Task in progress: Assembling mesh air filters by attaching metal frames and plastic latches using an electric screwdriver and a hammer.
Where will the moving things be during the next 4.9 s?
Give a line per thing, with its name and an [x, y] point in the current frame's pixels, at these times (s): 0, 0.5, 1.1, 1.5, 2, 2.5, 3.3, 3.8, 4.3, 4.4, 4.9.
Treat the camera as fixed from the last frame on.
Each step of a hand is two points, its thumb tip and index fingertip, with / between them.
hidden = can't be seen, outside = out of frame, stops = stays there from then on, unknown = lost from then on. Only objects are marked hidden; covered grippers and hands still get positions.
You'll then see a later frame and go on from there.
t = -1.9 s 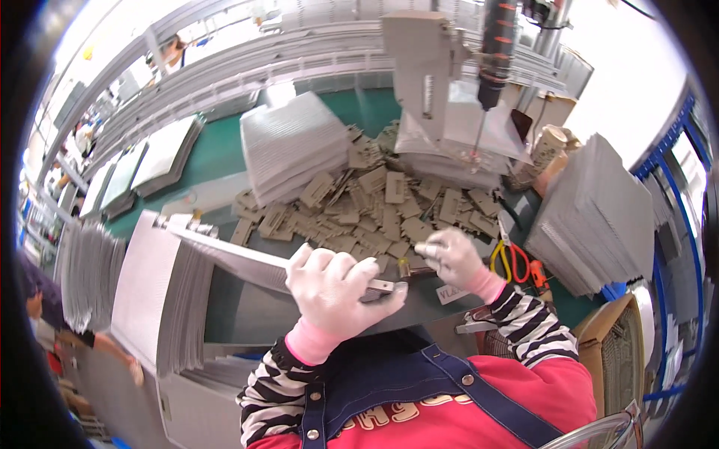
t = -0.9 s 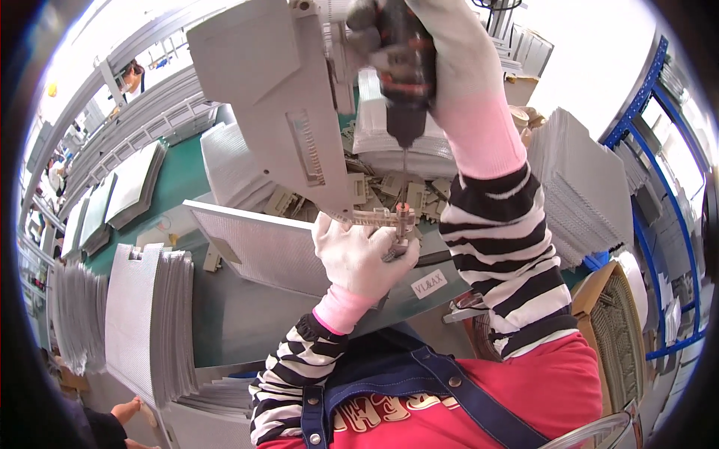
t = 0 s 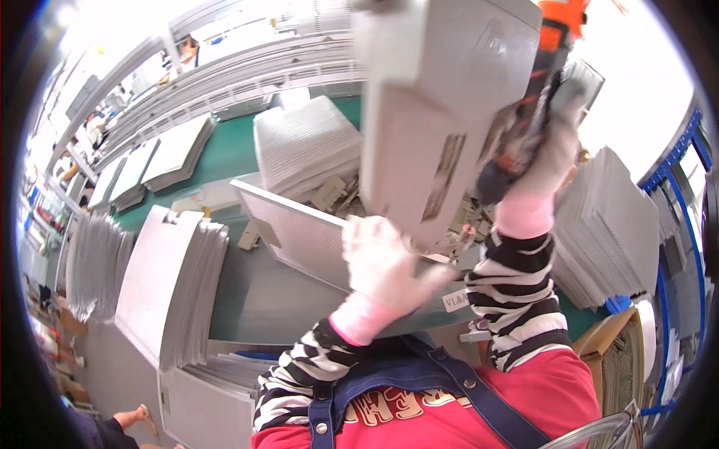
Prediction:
metal-framed mesh filter: [309, 239] [284, 262] [389, 310] [395, 321] [409, 328] [413, 330] [375, 314] [151, 411] [197, 411] stops
orange and black electric screwdriver with screw feeder: [530, 107] [509, 92] [476, 105] [478, 118] [500, 150] [507, 169] [499, 44] [502, 41] stops
bundle of notched mesh sheets: [153, 278] [153, 278] [153, 278] [153, 278] [153, 278] [153, 278] [153, 278] [153, 278] [153, 278] [153, 278] [164, 261]
left hand: [425, 251]/[415, 237] [166, 250]/[173, 230] [372, 280]/[354, 265] [396, 296]/[381, 283] [416, 306]/[413, 287] [418, 306]/[411, 295] [316, 341]/[318, 333] [133, 447]/[135, 440] [129, 380]/[109, 384] [130, 303]/[114, 297] [174, 195]/[146, 180]
right hand: [586, 84]/[535, 63] [512, 59]/[498, 46] [498, 34]/[465, 52] [494, 24]/[451, 41] [499, 26]/[458, 35] [518, 151]/[447, 125] [501, 89]/[467, 75] [522, 140]/[531, 135] [534, 126]/[542, 107] [561, 125]/[569, 108] [601, 130]/[612, 117]

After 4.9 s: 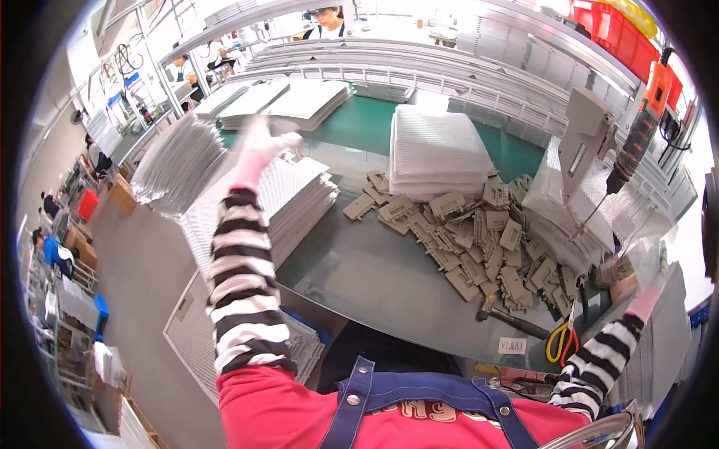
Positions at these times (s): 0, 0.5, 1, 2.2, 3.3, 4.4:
bundle of notched mesh sheets: [264, 193] [271, 224] [403, 280] [399, 287] stops
thin mesh sheet: [652, 294] [664, 327] hidden hidden hidden hidden
left hand: [301, 139]/[274, 114] [252, 392]/[247, 325] [318, 185]/[365, 183] [328, 214]/[366, 213] stops

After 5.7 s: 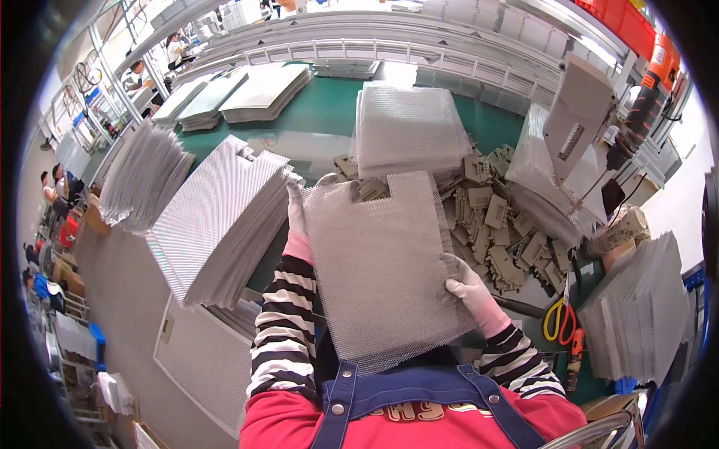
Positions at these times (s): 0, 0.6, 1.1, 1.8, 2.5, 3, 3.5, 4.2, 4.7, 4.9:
bundle of notched mesh sheets: [380, 269] [371, 253] [382, 264] [377, 267] [381, 266] [393, 272] [395, 257] [432, 276] [394, 244] [397, 246]
thin mesh sheet: hidden hidden hidden hidden [646, 286] [403, 291] hidden hidden hidden hidden
thin mesh sheet: hidden hidden hidden hidden hidden [658, 307] [658, 307] [662, 303] [676, 347] [530, 211]
left hand: [286, 181]/[335, 176] [261, 185]/[306, 170] [267, 180]/[296, 157] [281, 182]/[337, 174] [281, 175]/[326, 168] [285, 178]/[344, 164] [309, 163]/[359, 165] [455, 138]/[517, 163] [288, 158]/[338, 147] [296, 160]/[330, 149]
right hand: [446, 282]/[444, 255] [526, 250]/[538, 232] [595, 200]/[601, 185] [594, 203]/[597, 181] [642, 303]/[663, 304] [467, 287]/[462, 264] [457, 279]/[459, 252] [668, 340]/[685, 341] unknown

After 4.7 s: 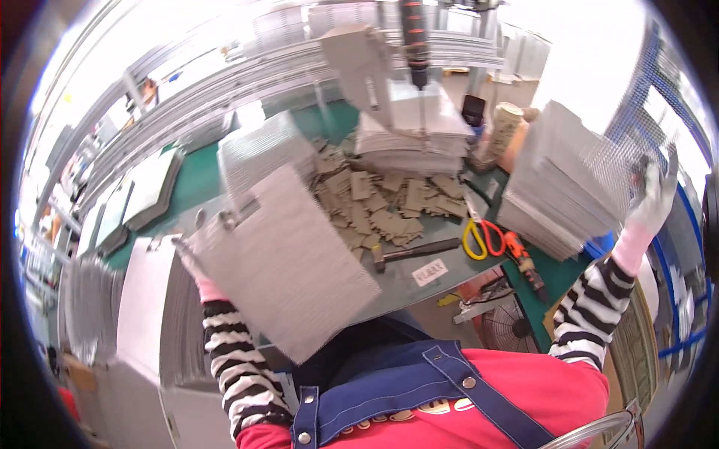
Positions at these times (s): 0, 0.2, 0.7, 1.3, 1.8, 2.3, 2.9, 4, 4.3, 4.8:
bundle of notched mesh sheets: [283, 264] [288, 264] [291, 275] [302, 293] [331, 278] [330, 291] [319, 283] [322, 276] [324, 285] [331, 282]
thin mesh sheet: [618, 180] [369, 171] hidden hidden hidden hidden hidden hidden hidden hidden
left hand: [170, 241]/[204, 213] [180, 239]/[200, 218] [182, 243]/[217, 221] [161, 394]/[183, 250] [261, 281]/[279, 262] [226, 263]/[271, 236] [217, 272]/[265, 235] [225, 245]/[282, 223] [284, 245]/[279, 233] [286, 239]/[289, 234]
right hand: [651, 167]/[664, 151] [455, 218]/[466, 176] [370, 276]/[362, 249] [373, 303]/[363, 293] [415, 283]/[418, 281] [394, 215]/[392, 202] [409, 205]/[410, 173] [323, 208]/[321, 212] [313, 207]/[319, 210] [319, 206]/[322, 208]

